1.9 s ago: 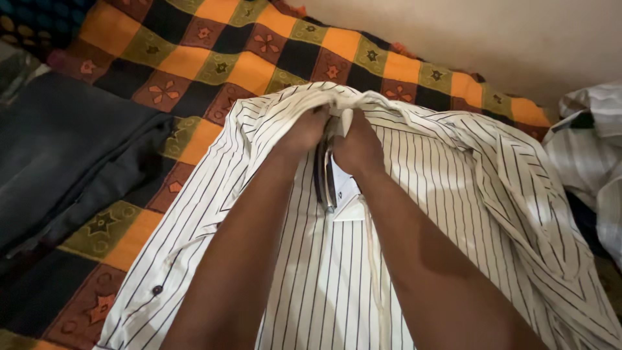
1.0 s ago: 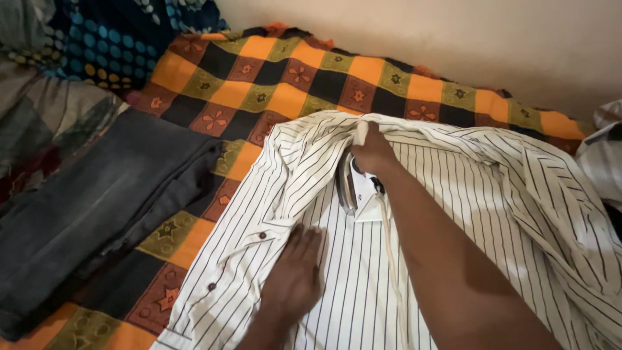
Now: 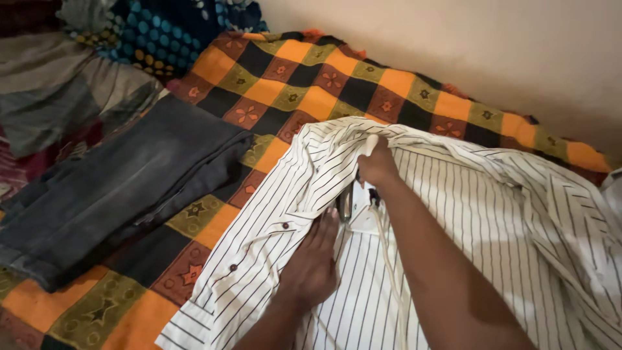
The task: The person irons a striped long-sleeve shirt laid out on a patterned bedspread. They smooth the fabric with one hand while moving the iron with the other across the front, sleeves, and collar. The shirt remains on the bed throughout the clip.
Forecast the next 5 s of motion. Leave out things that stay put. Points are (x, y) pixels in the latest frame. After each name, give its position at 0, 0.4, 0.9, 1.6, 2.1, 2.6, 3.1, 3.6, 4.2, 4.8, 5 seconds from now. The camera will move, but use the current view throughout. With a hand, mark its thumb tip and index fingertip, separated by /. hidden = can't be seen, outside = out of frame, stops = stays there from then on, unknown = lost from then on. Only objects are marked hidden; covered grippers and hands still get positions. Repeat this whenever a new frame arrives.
white electric iron: (362, 196) (355, 200) (350, 230) (337, 268) (328, 339) (320, 325) (363, 311) outside outside outside outside
left hand: (327, 260)/(330, 215) (325, 259)/(324, 214) outside/(280, 317) (271, 342)/(276, 321) (276, 332)/(276, 319) (278, 342)/(272, 321) (273, 337)/(272, 318) outside/(274, 336) outside outside outside
right hand: (363, 158)/(378, 139) (353, 163)/(373, 144) (346, 196)/(366, 171) (333, 242)/(353, 214) (315, 295)/(340, 258) (316, 290)/(349, 247) (368, 299)/(363, 259) outside outside outside outside

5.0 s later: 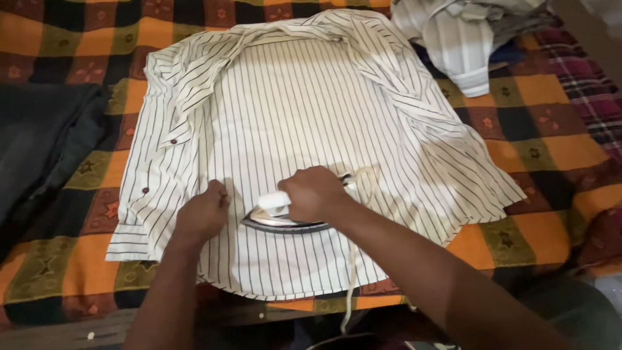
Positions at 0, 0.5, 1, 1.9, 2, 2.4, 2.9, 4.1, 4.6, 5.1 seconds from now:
white electric iron: (292, 211) (372, 195) (368, 206) (366, 161) (366, 162) (383, 184) (395, 179) (413, 182) (425, 206) (411, 197)
left hand: (229, 197)/(221, 191) (235, 201)/(220, 198) (264, 234)/(233, 195) (272, 269)/(248, 204) (271, 270)/(247, 203) (272, 269)/(249, 202) (275, 267)/(253, 202) (275, 270)/(252, 204) (278, 270)/(254, 207) (318, 155)/(322, 146)
right hand: (293, 207)/(290, 201) (373, 186)/(366, 177) (370, 200)/(361, 190) (366, 142)/(376, 128) (365, 148)/(374, 129) (373, 169)/(374, 162) (387, 151)/(398, 148) (404, 156)/(413, 145) (418, 176)/(429, 170) (404, 167)/(411, 161)

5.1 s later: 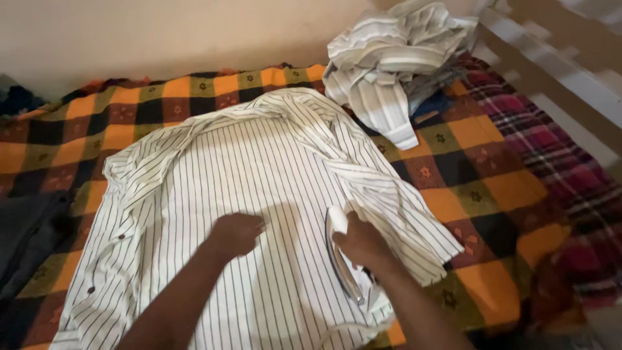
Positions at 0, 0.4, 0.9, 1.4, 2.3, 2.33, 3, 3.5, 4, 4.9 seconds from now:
white electric iron: (352, 264) (346, 251) (348, 247) (339, 239) (466, 221) (475, 209) (483, 157) (487, 156) (466, 161) (466, 161)
white pinstriped long-sleeve shirt: (253, 228) (252, 224) (250, 219) (259, 213) (259, 213) (259, 213) (259, 213) (259, 213) (259, 213) (258, 225)
left hand: (258, 231)/(264, 220) (341, 179)/(343, 181) (345, 178)/(347, 180) (359, 177)/(369, 170) (243, 266)/(229, 243) (243, 266)/(229, 243) (238, 266)/(225, 252) (236, 266)/(223, 249) (238, 269)/(224, 247) (228, 272)/(216, 249)
right hand: (338, 234)/(349, 226) (336, 231)/(351, 219) (333, 223)/(349, 213) (326, 196)/(341, 187) (460, 203)/(465, 174) (467, 196)/(470, 168) (482, 174)/(494, 161) (489, 174)/(505, 160) (492, 162)/(539, 147) (384, 173)/(401, 168)

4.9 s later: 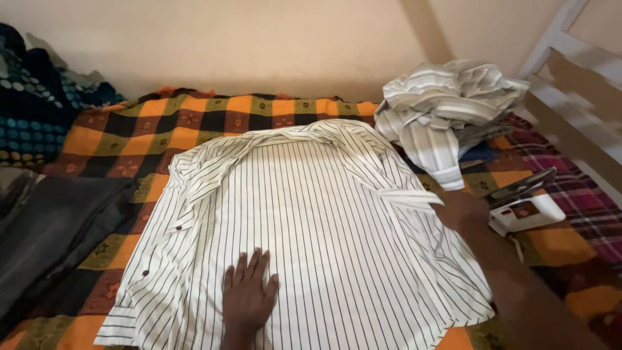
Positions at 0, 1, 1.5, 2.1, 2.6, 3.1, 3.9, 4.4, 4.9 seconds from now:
white pinstriped long-sleeve shirt: (296, 238) (294, 232) (290, 224) (290, 214) (291, 202) (292, 213) (284, 249) stops
left hand: (273, 278)/(263, 254) (279, 274)/(270, 248) (281, 197)/(280, 198) (285, 121)/(281, 129) (282, 119)/(287, 91) (291, 209)/(275, 185) (296, 320)/(271, 290) outside/(294, 305) (314, 341)/(301, 301)
right hand: (428, 207)/(444, 205) (391, 235)/(390, 233) (393, 252)/(389, 232) (383, 244)/(385, 234) (383, 240)/(387, 231) (381, 233)/(383, 222) (437, 348)/(429, 312) (449, 346)/(443, 329) (449, 345)/(439, 327)

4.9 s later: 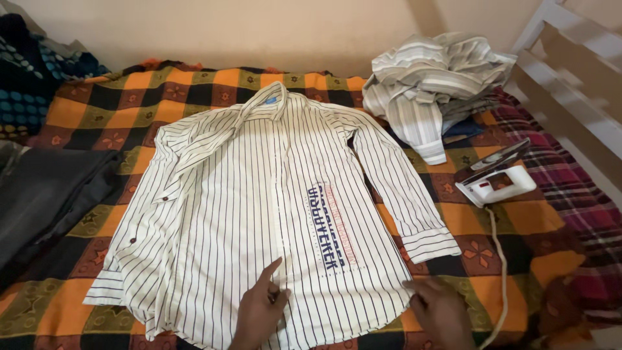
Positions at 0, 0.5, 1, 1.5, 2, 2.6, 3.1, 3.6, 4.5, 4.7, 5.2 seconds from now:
white pinstriped long-sleeve shirt: (270, 219) (273, 212) (273, 212) (279, 196) (278, 196) (280, 198) (276, 203) (272, 205) (277, 200) (279, 200) (271, 207)
left hand: (289, 292)/(278, 258) (248, 265)/(240, 248) (242, 215)/(238, 193) (251, 206)/(245, 202) (250, 213)/(248, 208) (248, 219)/(248, 209) (245, 221)/(246, 207) (242, 215)/(240, 212) (249, 222)/(242, 209) stops
right hand: (413, 294)/(405, 279) (401, 260)/(393, 244) (272, 136)/(267, 126) (233, 94)/(235, 89) (257, 98)/(243, 85) (260, 97)/(260, 97) (328, 95)/(329, 88) (350, 96)/(352, 85) (298, 92)/(300, 89) (302, 86)/(302, 86) (279, 112)/(284, 97)

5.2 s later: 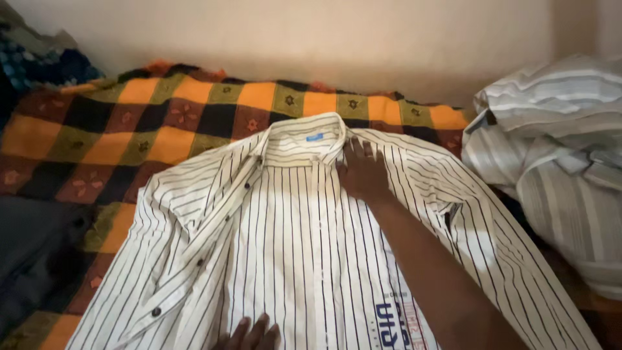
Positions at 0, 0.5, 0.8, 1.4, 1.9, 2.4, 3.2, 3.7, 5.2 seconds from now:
white pinstriped long-sleeve shirt: (306, 262) (306, 262) (306, 262) (306, 262) (306, 262) (306, 262) (301, 299) (305, 314) outside
left hand: (281, 347)/(274, 321) (278, 340)/(270, 319) (284, 339)/(274, 321) (277, 338)/(272, 316) outside/(279, 327) outside outside outside outside
right hand: (338, 162)/(347, 139) (344, 156)/(354, 135) (351, 144)/(373, 127) (359, 175)/(377, 151) outside/(422, 329) outside outside outside outside

